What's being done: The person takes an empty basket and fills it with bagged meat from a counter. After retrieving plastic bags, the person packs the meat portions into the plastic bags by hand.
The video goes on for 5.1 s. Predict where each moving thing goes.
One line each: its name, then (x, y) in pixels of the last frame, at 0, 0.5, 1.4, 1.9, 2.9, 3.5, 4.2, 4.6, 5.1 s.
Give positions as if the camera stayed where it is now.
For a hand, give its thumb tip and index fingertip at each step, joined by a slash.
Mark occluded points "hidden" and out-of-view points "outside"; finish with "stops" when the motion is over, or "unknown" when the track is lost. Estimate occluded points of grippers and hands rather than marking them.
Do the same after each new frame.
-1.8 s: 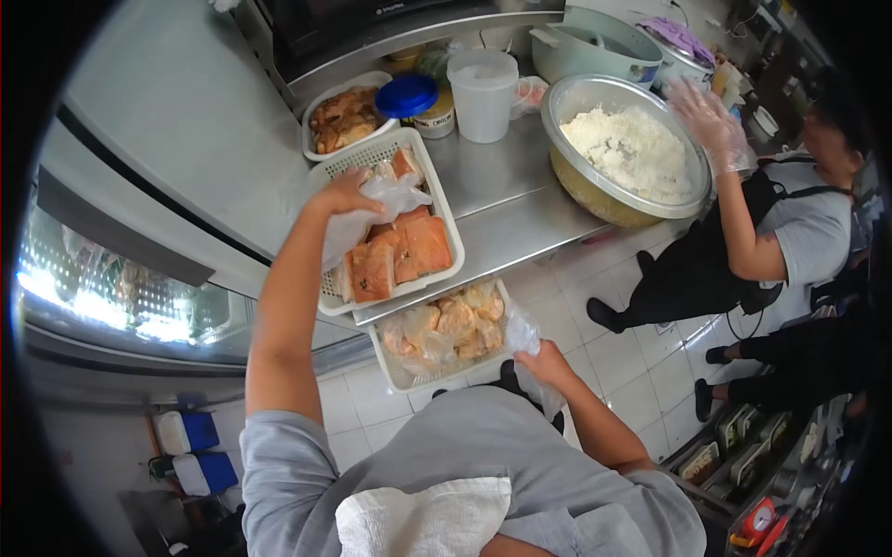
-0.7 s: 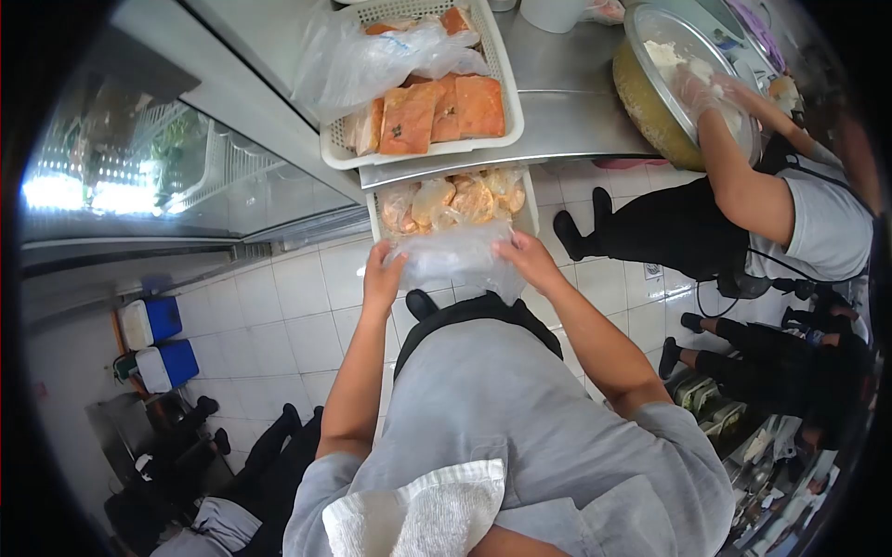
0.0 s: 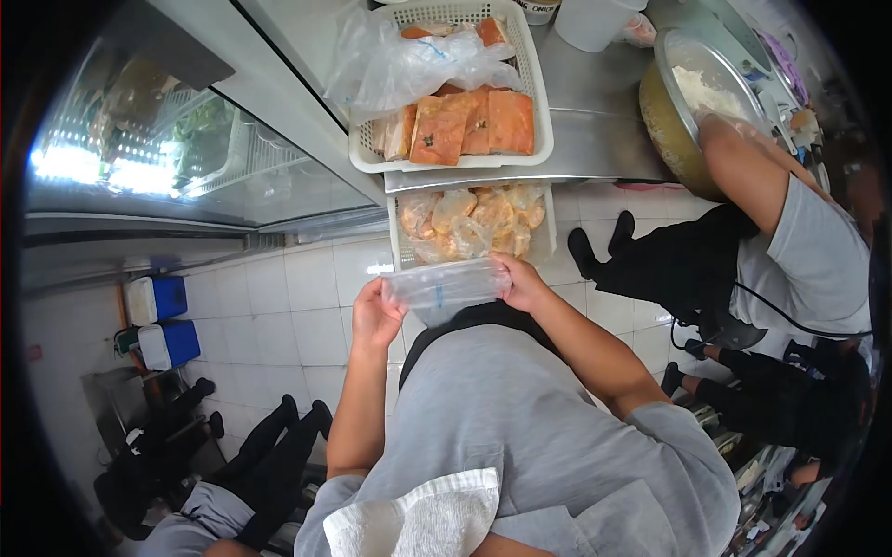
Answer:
clear plastic bag: (446, 287) (377, 308) (455, 300) (467, 304) (435, 305) (439, 309) (538, 301) (479, 203) (372, 251)
wrapped chicken portion: hidden (483, 235) (461, 244) (481, 269) (476, 287) (486, 279) (573, 207) (522, 303) (480, 254)
left hand: (384, 274)/(393, 276) (351, 313)/(353, 313) (490, 262)/(468, 226) (475, 227)/(480, 220) (488, 242)/(489, 229) (491, 257)/(488, 244) (558, 229)/(564, 223) (486, 279)/(491, 291) (467, 250)/(470, 242)
right hand: (493, 248)/(496, 260) (477, 264)/(476, 214) (437, 221)/(442, 224) (423, 215)/(431, 216) (484, 263)/(460, 241) (534, 231)/(550, 248) (549, 258)/(539, 268) (509, 285)/(493, 288) (473, 216)/(480, 212)

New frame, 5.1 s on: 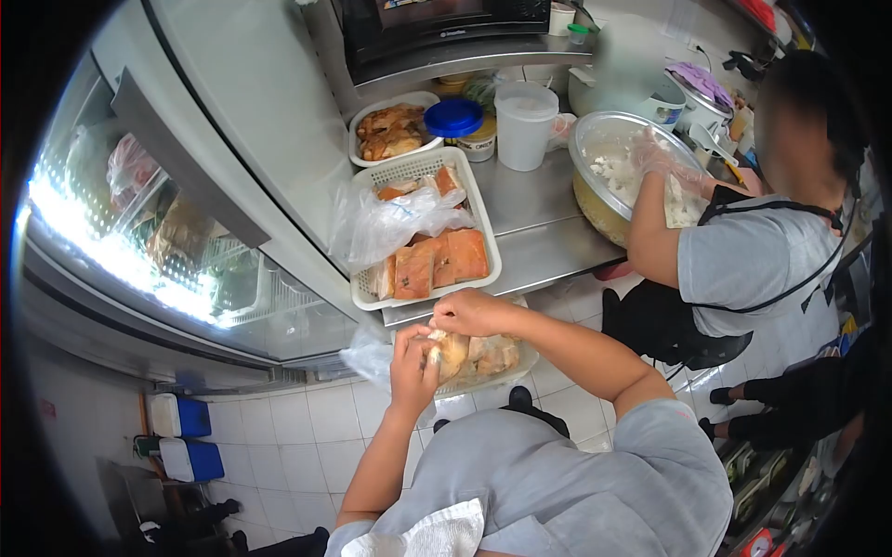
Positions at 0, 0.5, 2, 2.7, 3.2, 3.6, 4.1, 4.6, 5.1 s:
clear plastic bag: (369, 358) (458, 367) (498, 316) (460, 340) (433, 368) (422, 371) (435, 329) (533, 219) (530, 238)
wrapped chicken portion: (447, 354) (451, 300) (447, 251) (451, 257) (451, 257) (474, 250) (473, 325) (542, 231) (535, 248)
left hand: (436, 352)/(436, 345) (432, 274)/(435, 262) (446, 245)/(450, 236) (417, 279)/(415, 266) (389, 372)/(382, 351) (378, 353)/(377, 339) (494, 326)/(500, 316) (518, 175)/(526, 174) (511, 227)/(504, 203)
right hand: (437, 328)/(444, 325) (443, 280)/(445, 283) (456, 250)/(453, 240) (472, 255)/(476, 254) (444, 302)/(444, 288) (473, 255)/(481, 239) (490, 325)/(480, 330) (541, 214)/(537, 211) (491, 337)/(503, 324)

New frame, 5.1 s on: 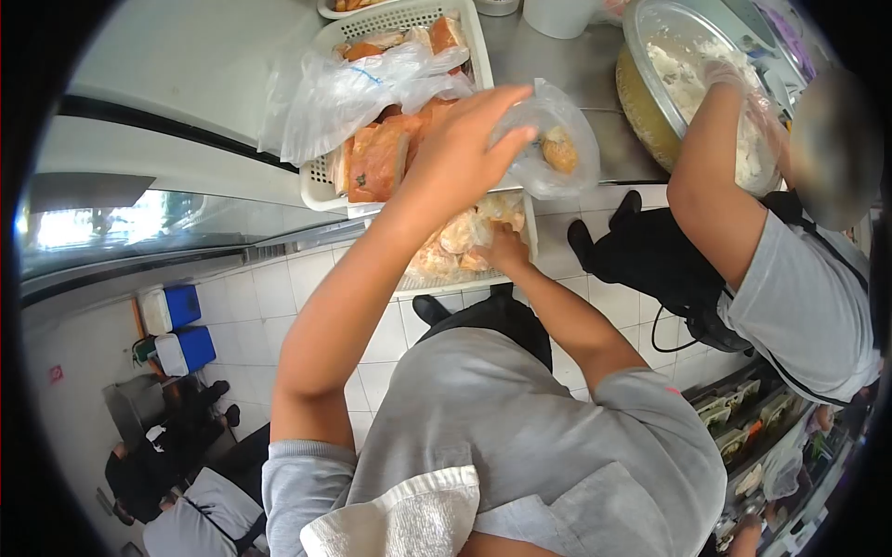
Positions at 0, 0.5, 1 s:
wrapped chicken portion: (481, 242) (428, 263) (341, 283)
left hand: (526, 131)/(521, 88) (423, 295)/(409, 263) (330, 253)/(344, 240)
right hand: (481, 238)/(498, 222) (450, 248)/(460, 248) (315, 259)/(321, 252)

